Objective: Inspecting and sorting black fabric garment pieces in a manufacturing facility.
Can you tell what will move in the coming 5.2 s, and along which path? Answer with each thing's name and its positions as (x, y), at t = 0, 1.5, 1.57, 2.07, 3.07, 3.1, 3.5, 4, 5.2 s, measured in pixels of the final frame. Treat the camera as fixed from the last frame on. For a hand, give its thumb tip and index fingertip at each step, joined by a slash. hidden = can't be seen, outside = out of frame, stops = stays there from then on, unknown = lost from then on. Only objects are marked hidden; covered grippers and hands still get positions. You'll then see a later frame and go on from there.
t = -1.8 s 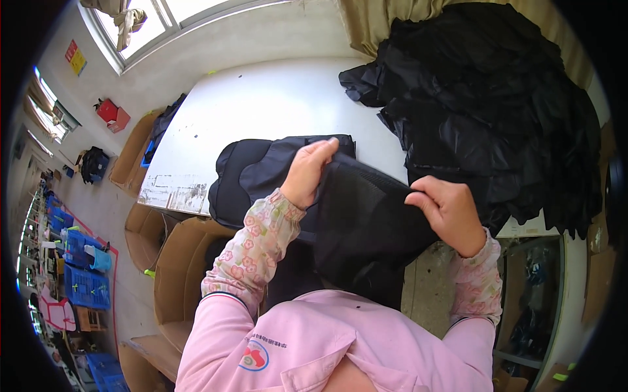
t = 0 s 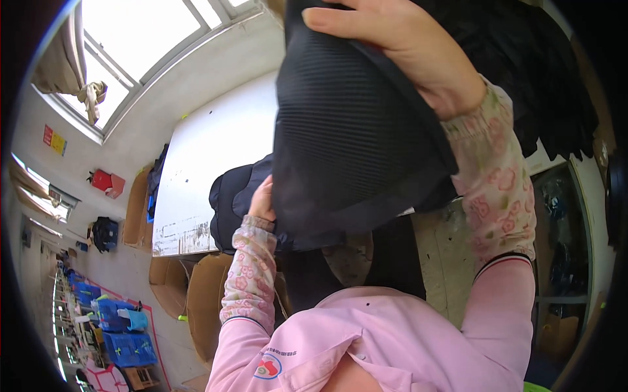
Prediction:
black fabric garment piece: (348, 142) (275, 197) (268, 200) stops
black fabric garment piece: hidden hidden (439, 127) (439, 127) (399, 120) (397, 122) (380, 158) (347, 199) (347, 210)
right hand: outside/(299, 4) (316, 161)/(314, 148) (320, 179)/(318, 161) (421, 129)/(426, 115) (425, 89)/(423, 89) (431, 79)/(428, 80) (421, 86)/(430, 70) (369, 179)/(368, 174) (375, 184)/(379, 170)

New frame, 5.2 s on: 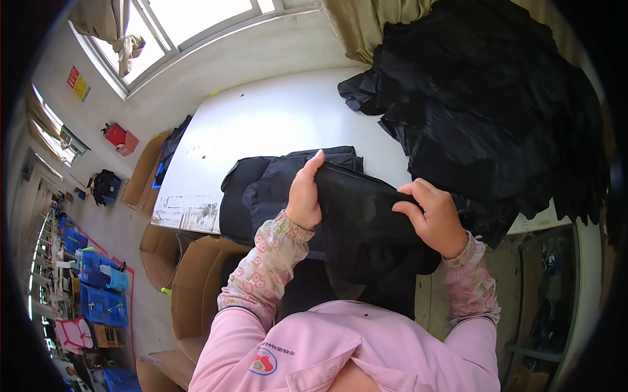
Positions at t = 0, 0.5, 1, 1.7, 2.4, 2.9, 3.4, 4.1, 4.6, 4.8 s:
black fabric garment piece: (368, 225) (407, 188) (413, 166) (376, 190) (390, 158) (362, 141) (341, 142) (294, 169) (296, 192) (288, 190)
left hand: (320, 152)/(338, 161) (310, 171)/(327, 182) (380, 221)/(395, 220) (268, 162)/(286, 169) (367, 103)/(342, 76) (360, 87)/(336, 54) (280, 125)/(299, 125) (222, 179)/(222, 174) (352, 244)/(347, 213) (354, 241)/(346, 209)
right hand: (399, 206)/(405, 194) (458, 139)/(456, 139) (504, 109)/(464, 96) (478, 164)/(470, 152) (445, 148)/(445, 127) (488, 128)/(492, 104) (291, 45)/(288, 43) (359, 161)/(364, 139) (357, 212)/(364, 198) (446, 192)/(449, 170)

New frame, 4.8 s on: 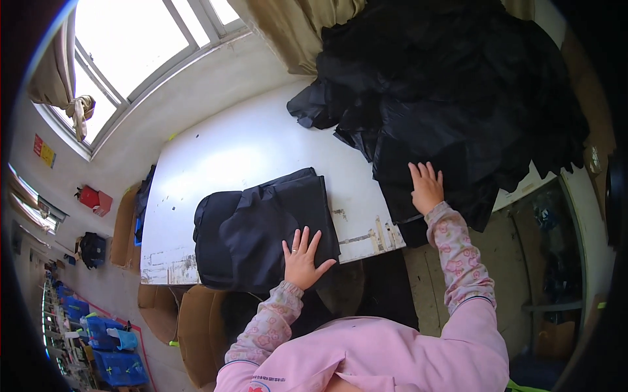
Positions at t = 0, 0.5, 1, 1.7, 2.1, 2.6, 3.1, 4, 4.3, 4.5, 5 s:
black fabric garment piece: (427, 152) (410, 132) (354, 183) (354, 205) (387, 254) (354, 246) (350, 257) (353, 183) (345, 225) (334, 244) (305, 200)
left hand: (334, 262)/(319, 234) (321, 226)/(296, 185) (320, 173)/(332, 158) (292, 184)/(302, 170) (360, 268)/(371, 245) (315, 190)/(325, 179) (287, 185)/(295, 200) (365, 232)/(375, 225) (312, 239)/(344, 255) (258, 231)/(274, 225) (291, 214)/(306, 217)
right hand: (417, 188)/(414, 165) (422, 146)/(416, 147) (366, 165)/(389, 130) (363, 202)/(356, 204) (355, 171)/(358, 167) (361, 214)/(360, 199) (378, 220)/(384, 207) (441, 106)/(424, 109) (376, 191)/(385, 185) (415, 173)/(420, 171) (188, 85)/(204, 87)

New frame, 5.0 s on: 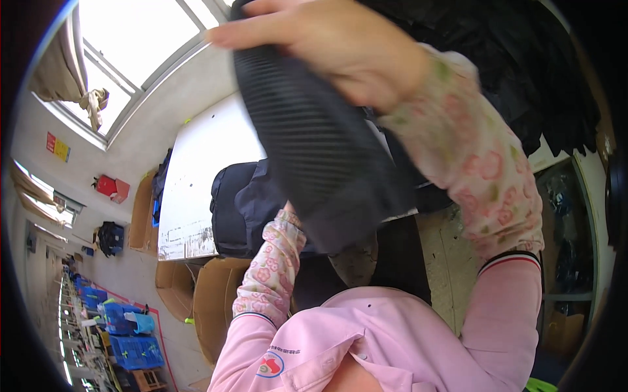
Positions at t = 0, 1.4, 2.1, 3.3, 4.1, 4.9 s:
black fabric garment piece: (319, 152) (281, 196) (267, 200) stops
black fabric garment piece: hidden (454, 136) (453, 144) (367, 179) (379, 219) (377, 227)
right hand: (215, 41)/(228, 47) (327, 159)/(336, 163) (446, 180)/(446, 169) (363, 223)/(369, 160) (398, 247)/(375, 199) (390, 186)/(388, 160)

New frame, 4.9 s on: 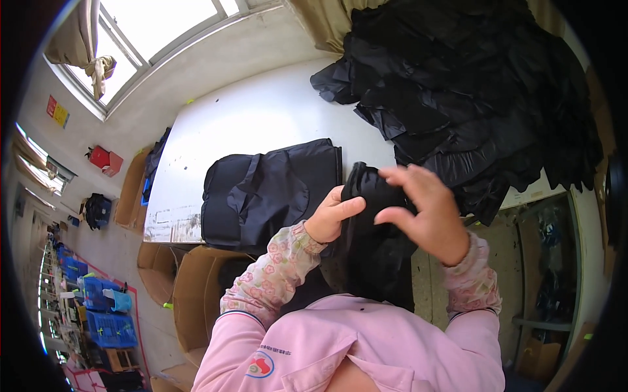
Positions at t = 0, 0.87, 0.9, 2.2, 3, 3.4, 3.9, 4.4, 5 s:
black fabric garment piece: (375, 235) (372, 234) (372, 235) (361, 189) (327, 161) (237, 162) (272, 125) (274, 129) (263, 179)
left hand: (359, 201)/(372, 199) (343, 171)/(350, 165) (339, 167)/(349, 163) (364, 197)/(386, 202) (286, 166)/(300, 168) (320, 201)/(328, 212) (275, 183)/(240, 167) (334, 213)/(349, 217) (202, 197)/(196, 187)
right hand: (395, 196)/(396, 170) (404, 206)/(418, 199) (405, 205)/(418, 199) (405, 129)/(404, 122) outside/(272, 11) (160, 21)/(172, 29) (255, 10)/(254, 10) outside (332, 171)/(334, 149)

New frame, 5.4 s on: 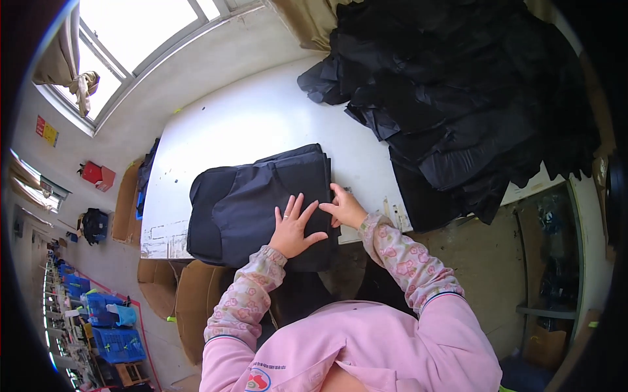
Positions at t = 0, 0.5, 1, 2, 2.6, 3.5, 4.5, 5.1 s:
black fabric garment piece: (260, 208) (248, 222) stops
black fabric garment piece: (461, 162) (461, 162) (410, 154) (403, 172) (378, 177) (362, 215) (331, 234) (336, 220)
left hand: (320, 236)/(310, 202) (359, 265)/(372, 248) (427, 387)/outside outside (388, 265)/(353, 192) (320, 198)/(348, 192) (297, 199)/(323, 197) (287, 173)/(336, 179)
right hand: (324, 208)/(331, 190) (431, 129)/(425, 123) (444, 151)/(439, 145) (424, 183)/(427, 155) (431, 167)/(426, 138) (393, 195)/(426, 150) (377, 208)/(367, 198) (355, 219)/(361, 181)

